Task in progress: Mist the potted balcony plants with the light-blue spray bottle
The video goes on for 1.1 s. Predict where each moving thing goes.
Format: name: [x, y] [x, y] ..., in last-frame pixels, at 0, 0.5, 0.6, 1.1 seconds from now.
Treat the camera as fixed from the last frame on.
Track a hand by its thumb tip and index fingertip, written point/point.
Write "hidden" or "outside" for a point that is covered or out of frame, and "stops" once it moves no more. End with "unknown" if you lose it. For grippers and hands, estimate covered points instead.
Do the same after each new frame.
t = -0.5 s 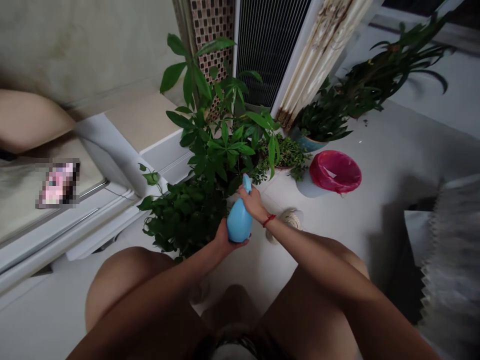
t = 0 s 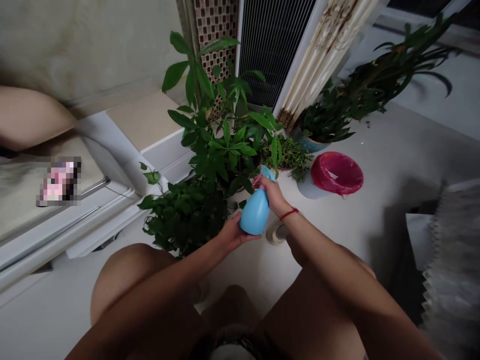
light-blue spray bottle: [256, 208] [265, 205] stops
left hand: [240, 212]/[251, 213] [251, 209]/[260, 210] stops
right hand: [257, 176]/[256, 180] [268, 174]/[267, 180] [269, 174]/[267, 180] [265, 175]/[263, 181]

